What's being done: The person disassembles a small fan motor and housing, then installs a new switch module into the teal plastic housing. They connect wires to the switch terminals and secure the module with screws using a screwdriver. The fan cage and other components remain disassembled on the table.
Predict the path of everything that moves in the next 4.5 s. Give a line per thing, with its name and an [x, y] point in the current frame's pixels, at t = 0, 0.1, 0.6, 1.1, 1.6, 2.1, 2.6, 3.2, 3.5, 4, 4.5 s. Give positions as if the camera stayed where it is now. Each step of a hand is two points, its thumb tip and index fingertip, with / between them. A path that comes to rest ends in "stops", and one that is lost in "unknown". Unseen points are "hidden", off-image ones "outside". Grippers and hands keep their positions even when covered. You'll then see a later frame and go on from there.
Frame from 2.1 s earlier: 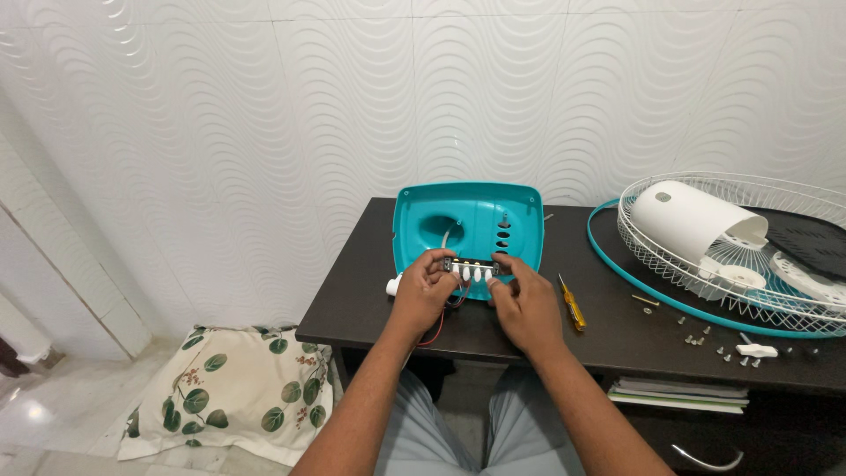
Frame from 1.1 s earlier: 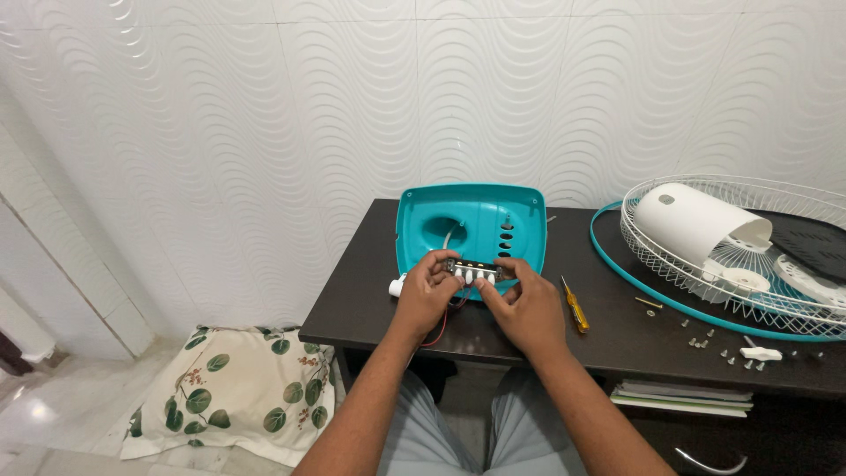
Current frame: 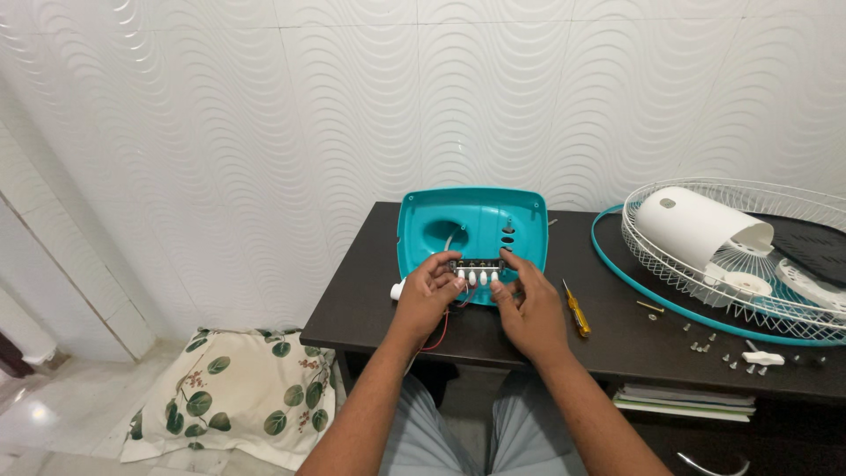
right hand: [492, 282]/[501, 252] [491, 284]/[501, 253] [488, 287]/[499, 257] stops

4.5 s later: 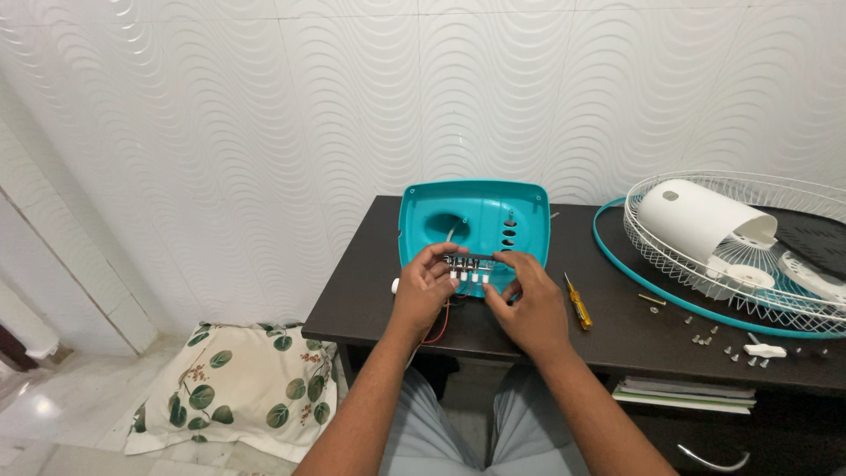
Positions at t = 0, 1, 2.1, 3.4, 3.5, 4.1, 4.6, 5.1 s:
left hand: [456, 281]/[457, 246] [472, 284]/[463, 243] [480, 287]/[463, 252] [479, 282]/[452, 242] [479, 282]/[452, 241] [472, 283]/[454, 239] [461, 288]/[455, 238] [459, 288]/[456, 239]

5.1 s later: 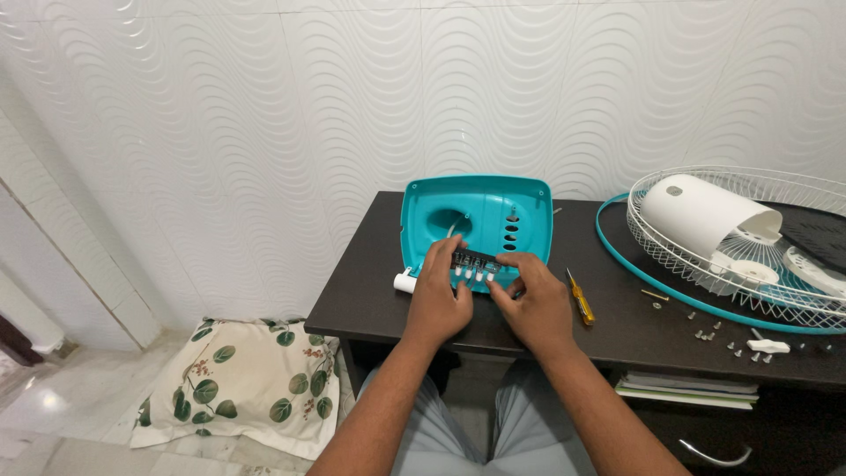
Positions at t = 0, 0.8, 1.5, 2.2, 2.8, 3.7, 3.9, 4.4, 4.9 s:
left hand: [461, 285]/[458, 235] [459, 286]/[456, 234] [457, 286]/[454, 235] [455, 286]/[450, 232] [470, 277]/[459, 238] [458, 265]/[462, 248] stops
right hand: [489, 284]/[501, 258] [488, 287]/[498, 258] [487, 288]/[497, 261] [484, 290]/[491, 260] [505, 262]/[505, 261] [505, 271]/[502, 245] stops

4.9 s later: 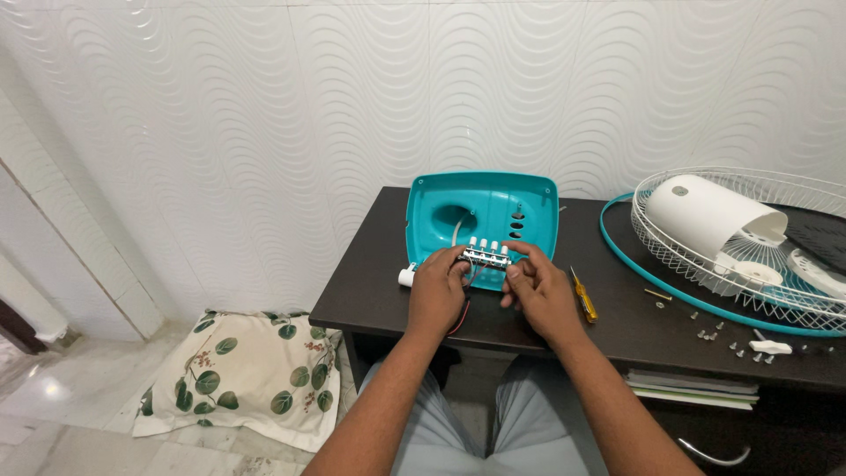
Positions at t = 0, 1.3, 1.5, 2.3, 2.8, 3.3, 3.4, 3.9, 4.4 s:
push-button switch module: [486, 254] [487, 254] [488, 252] [497, 261] [511, 245] [517, 245] [516, 245] [514, 260] [541, 245]
white cylindrical capacitor: [406, 278] [406, 278] [406, 278] [406, 278] [406, 278] [406, 278] [409, 278] [422, 279] [457, 253]
left hand: [464, 262]/[467, 248] [466, 265]/[467, 250] [468, 265]/[468, 250] [478, 270]/[473, 243] [500, 264]/[489, 236] [480, 261]/[467, 248] [444, 255]/[429, 241] [436, 287]/[419, 260] [456, 252]/[453, 223]
right hand: [507, 268]/[503, 247] [503, 270]/[505, 245] [505, 265]/[507, 242] [514, 267]/[519, 253] [513, 260]/[518, 248] [528, 253]/[535, 247] [529, 254]/[536, 248] [518, 265]/[527, 253] [544, 247]/[558, 247]

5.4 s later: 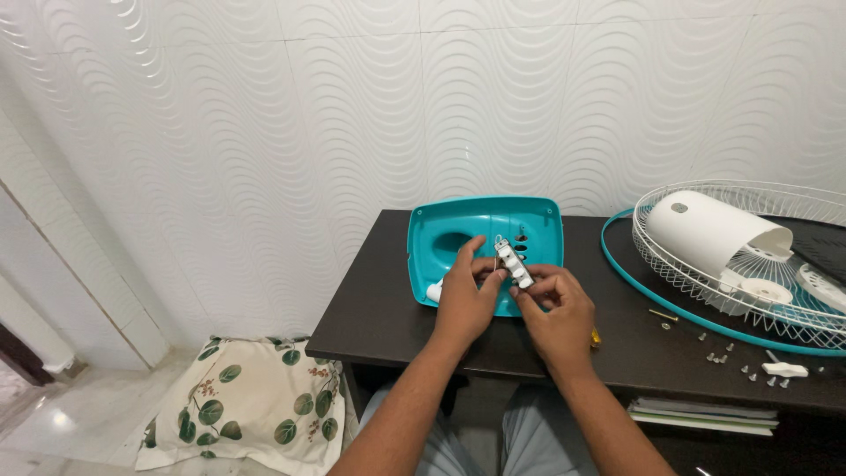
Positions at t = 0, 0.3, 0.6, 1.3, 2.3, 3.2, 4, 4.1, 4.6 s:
push-button switch module: [513, 263] [507, 268] [509, 272] [523, 279] [526, 282] [538, 266] [530, 257] stops
white cylindrical capacitor: [435, 292] [435, 292] [435, 292] [446, 299] [444, 241] [451, 262] [450, 274] hidden hidden
teal plastic fan base housing: [485, 254] [485, 254] [485, 254] [485, 254] [490, 255] [496, 265] [495, 270] stops
left hand: [503, 272]/[484, 238] [494, 267]/[495, 240] [493, 268]/[500, 251] [443, 296]/[442, 277] [452, 256]/[445, 233] [448, 275]/[445, 256] [444, 278]/[444, 257] [443, 280]/[444, 254] [493, 268]/[488, 216]
right hand: [514, 288]/[528, 289] [513, 284]/[525, 281] [519, 282]/[522, 268] [527, 283]/[528, 261] [534, 273]/[538, 267] [546, 258]/[555, 249] [527, 260]/[545, 254] [524, 263]/[544, 256] [519, 265]/[537, 265]

